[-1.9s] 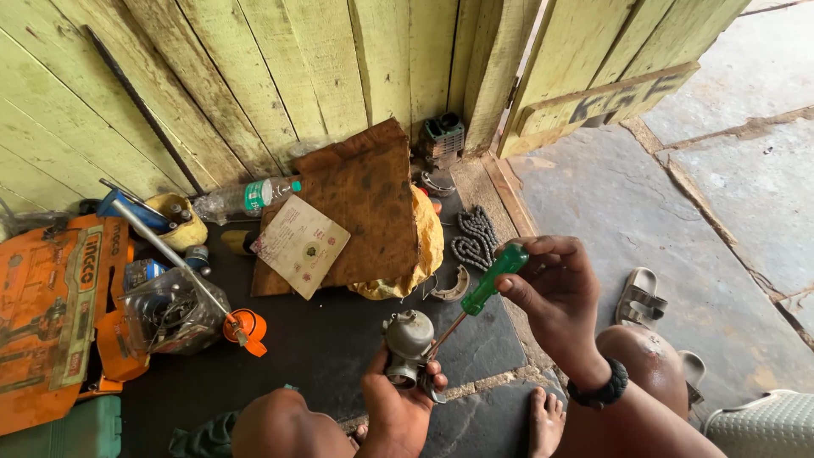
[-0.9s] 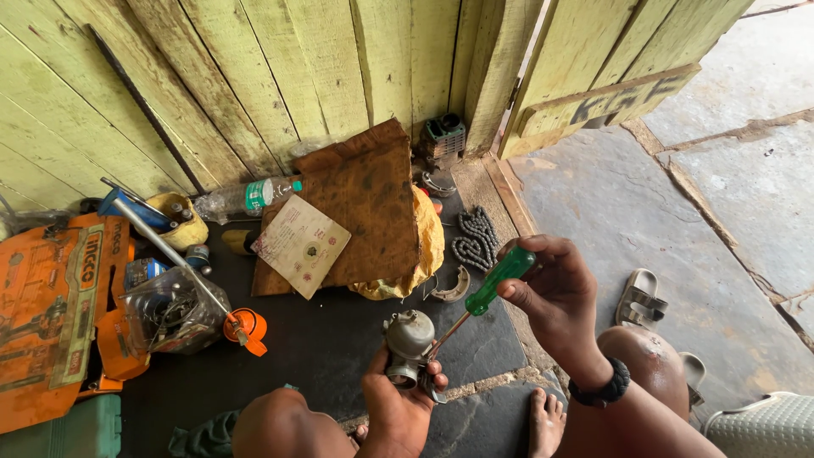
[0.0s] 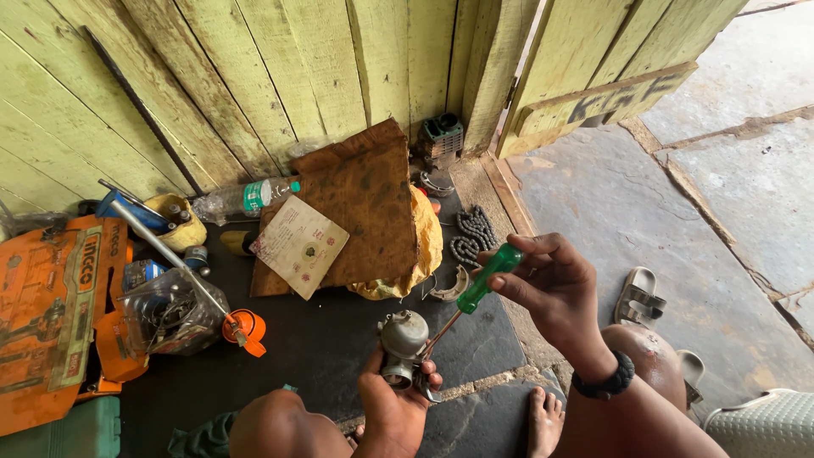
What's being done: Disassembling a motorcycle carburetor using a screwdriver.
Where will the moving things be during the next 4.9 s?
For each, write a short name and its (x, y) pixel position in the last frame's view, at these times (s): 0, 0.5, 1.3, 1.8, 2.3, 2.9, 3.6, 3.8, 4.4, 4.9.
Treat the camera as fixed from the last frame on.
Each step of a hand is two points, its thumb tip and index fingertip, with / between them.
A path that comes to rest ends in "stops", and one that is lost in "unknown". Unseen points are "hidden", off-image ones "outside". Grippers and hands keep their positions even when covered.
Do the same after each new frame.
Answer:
right hand: (502, 283)/(509, 244) (511, 280)/(517, 253) (516, 269)/(517, 245) (526, 265)/(523, 246) (527, 265)/(524, 246) (537, 259)/(534, 244) (527, 265)/(529, 259) (546, 260)/(543, 240) (562, 265)/(542, 246) (544, 274)/(537, 242)

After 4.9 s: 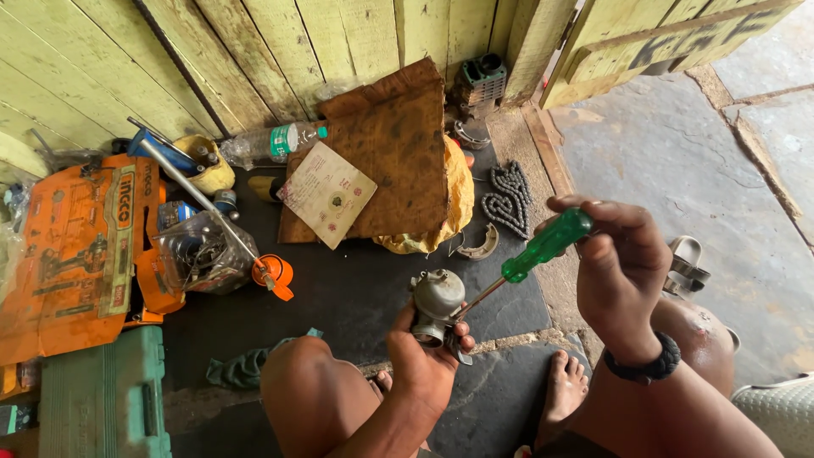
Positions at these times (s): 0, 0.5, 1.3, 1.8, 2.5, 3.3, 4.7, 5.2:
right hand: (595, 248)/(589, 212) (578, 247)/(582, 203) (579, 253)/(593, 228) (580, 255)/(585, 235) (573, 243)/(584, 216) (572, 248)/(584, 229) (567, 243)/(572, 205) (580, 242)/(578, 211)

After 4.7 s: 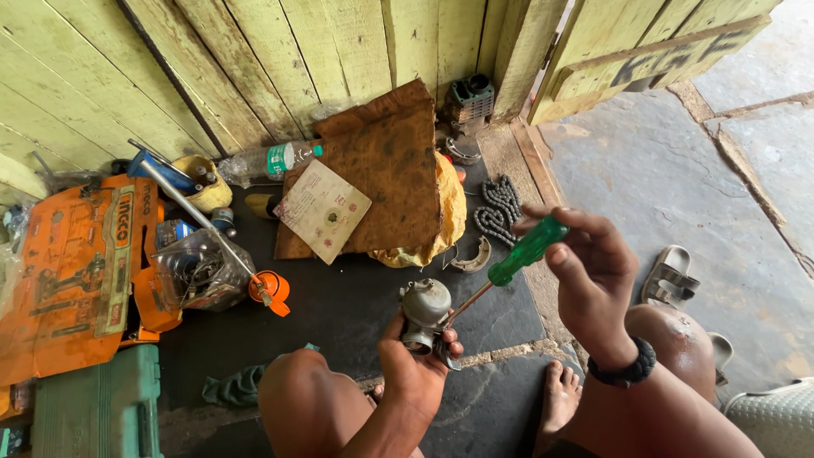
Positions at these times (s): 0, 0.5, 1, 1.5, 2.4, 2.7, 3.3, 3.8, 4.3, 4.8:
right hand: (553, 253)/(556, 217) (564, 251)/(561, 222) (565, 245)/(563, 221) (559, 245)/(568, 226) (551, 245)/(562, 217) (559, 241)/(561, 218) (572, 233)/(560, 206) (563, 237)/(556, 217) (554, 246)/(560, 234) (549, 246)/(556, 218)

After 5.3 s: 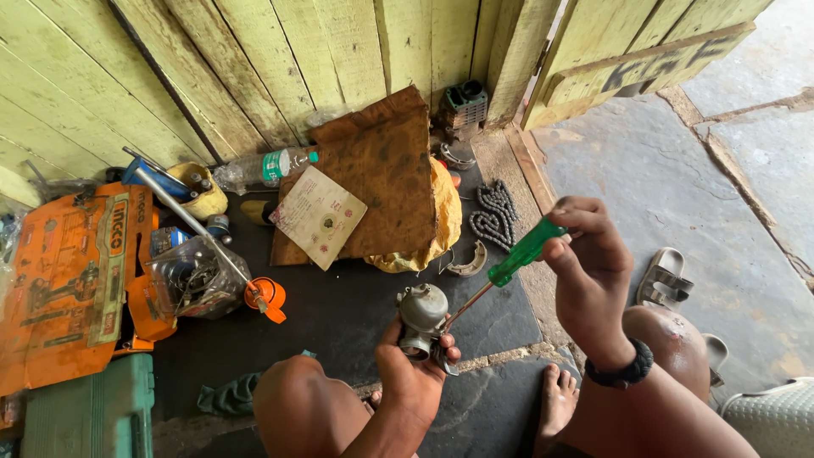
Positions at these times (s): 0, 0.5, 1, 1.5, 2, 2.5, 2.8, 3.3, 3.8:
right hand: (553, 247)/(554, 229) (562, 243)/(560, 224) (555, 245)/(558, 215) (565, 241)/(558, 214) (549, 245)/(555, 206) (553, 250)/(557, 213) (554, 246)/(559, 212) (558, 249)/(565, 218) (550, 254)/(567, 222)

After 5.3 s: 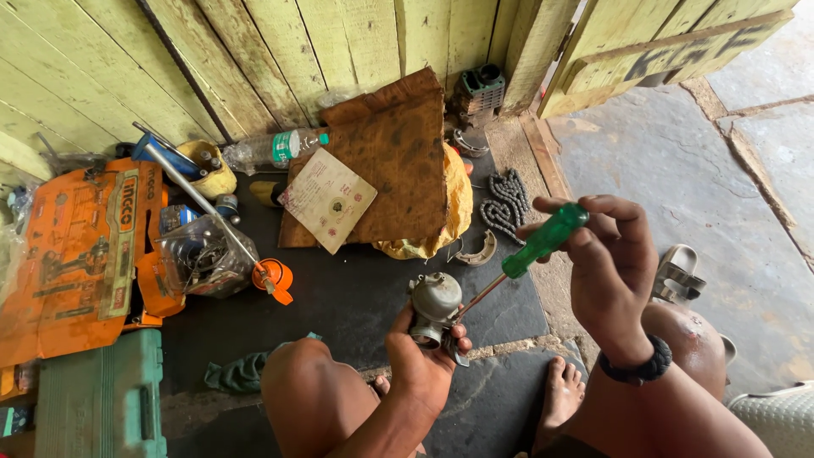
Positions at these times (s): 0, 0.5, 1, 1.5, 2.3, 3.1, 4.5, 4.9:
right hand: (579, 235)/(584, 204) (567, 237)/(579, 204) (567, 239)/(578, 202) (567, 239)/(578, 203) (561, 251)/(581, 210) (551, 250)/(584, 220) (564, 244)/(568, 204) (567, 248)/(565, 214)

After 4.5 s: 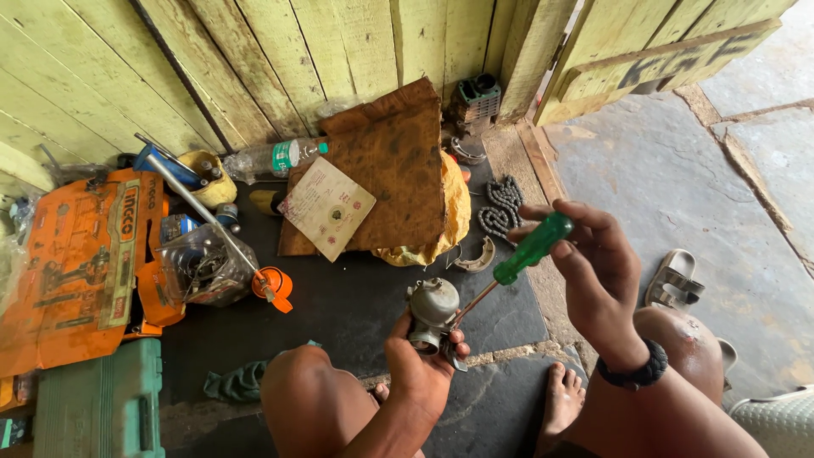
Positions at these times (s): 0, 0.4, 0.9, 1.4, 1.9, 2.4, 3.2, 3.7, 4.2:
right hand: (558, 247)/(561, 207) (561, 250)/(557, 218) (568, 248)/(560, 212) (571, 249)/(560, 210) (559, 250)/(559, 205) (554, 249)/(555, 202) (551, 256)/(548, 212) (535, 266)/(549, 226) (533, 265)/(544, 208)

